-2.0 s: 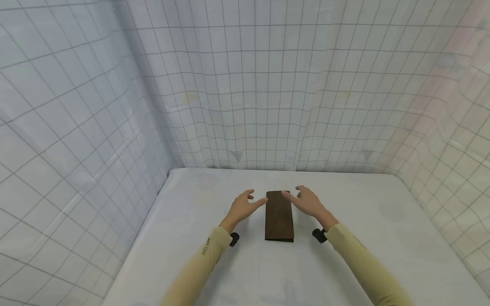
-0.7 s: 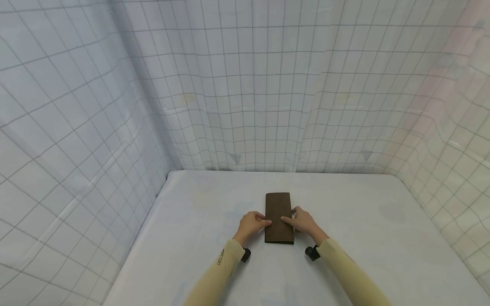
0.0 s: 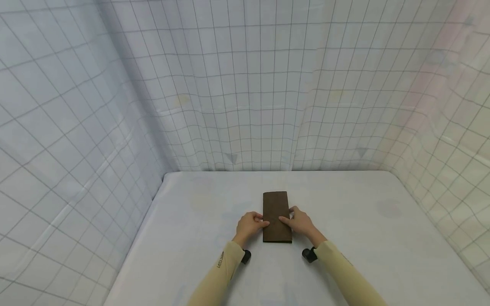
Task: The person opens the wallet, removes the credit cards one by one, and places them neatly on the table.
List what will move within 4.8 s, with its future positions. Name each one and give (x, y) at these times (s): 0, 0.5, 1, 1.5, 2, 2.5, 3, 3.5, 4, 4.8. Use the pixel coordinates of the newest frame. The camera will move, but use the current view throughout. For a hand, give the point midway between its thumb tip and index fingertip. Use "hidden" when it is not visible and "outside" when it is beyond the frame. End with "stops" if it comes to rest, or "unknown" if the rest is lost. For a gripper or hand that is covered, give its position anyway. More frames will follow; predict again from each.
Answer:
brown leather wallet: (277, 217) (276, 217) (275, 216) (272, 215) (268, 214) (264, 215) stops
left hand: (258, 221) (257, 221) (255, 219) (252, 212) (249, 211) (238, 218) (234, 222) (232, 225) (232, 222) (231, 221)
right hand: (277, 215) (277, 215) (273, 209) (258, 211) (245, 220) (242, 227) (258, 225) (271, 226) stops

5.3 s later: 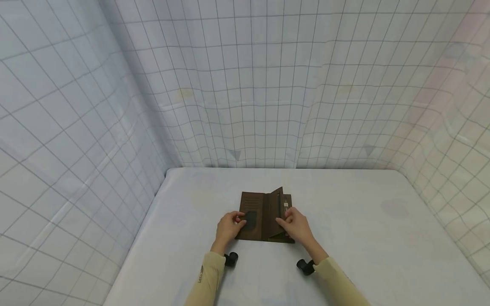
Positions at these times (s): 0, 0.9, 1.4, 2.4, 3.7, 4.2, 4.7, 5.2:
right hand: (273, 218) (248, 222) (243, 228) (247, 232) (250, 228) (255, 214) (257, 201) (256, 195)

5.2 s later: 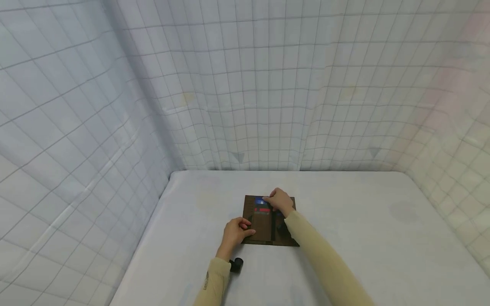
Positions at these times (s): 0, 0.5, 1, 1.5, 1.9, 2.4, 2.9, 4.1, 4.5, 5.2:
blue credit card with pale stripe: (262, 201) (263, 201) (262, 201) (262, 200) (262, 200) (262, 200) (262, 199) (263, 192) (269, 184) (305, 193)
right hand: (260, 198) (258, 198) (258, 199) (259, 198) (259, 199) (258, 197) (259, 194) (264, 184) (271, 178) (305, 184)

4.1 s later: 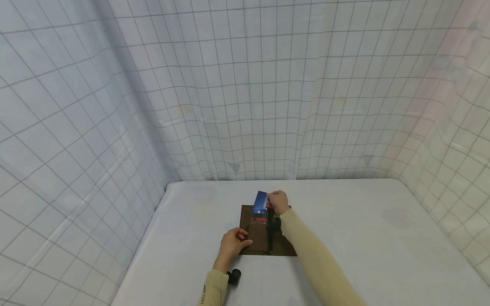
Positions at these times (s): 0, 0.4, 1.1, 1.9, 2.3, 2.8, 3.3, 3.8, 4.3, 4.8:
blue credit card with pale stripe: (260, 202) (266, 194) (302, 202) (311, 204) (311, 207) stops
right hand: (261, 194) (268, 188) (301, 192) (313, 201) (314, 205) (312, 210) (312, 213) (312, 214) (311, 213) (308, 208)

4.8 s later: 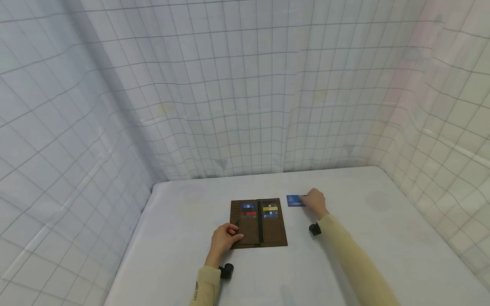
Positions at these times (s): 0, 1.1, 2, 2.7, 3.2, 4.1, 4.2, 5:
right hand: (295, 198) (244, 207) (244, 206) (246, 205) stops

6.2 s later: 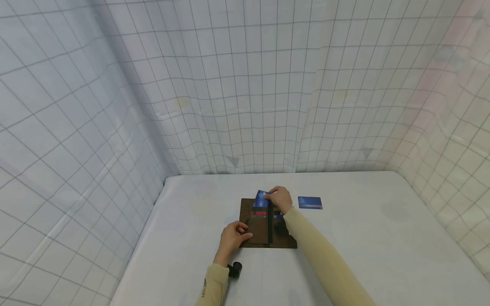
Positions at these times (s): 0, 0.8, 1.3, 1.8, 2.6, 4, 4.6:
bright blue patterned credit card: (262, 200) (265, 199) (268, 199) (283, 190) (317, 188) (337, 202) (337, 203)
right hand: (258, 195) (265, 197) (269, 196) (284, 189) (320, 188) (340, 204) (340, 206)

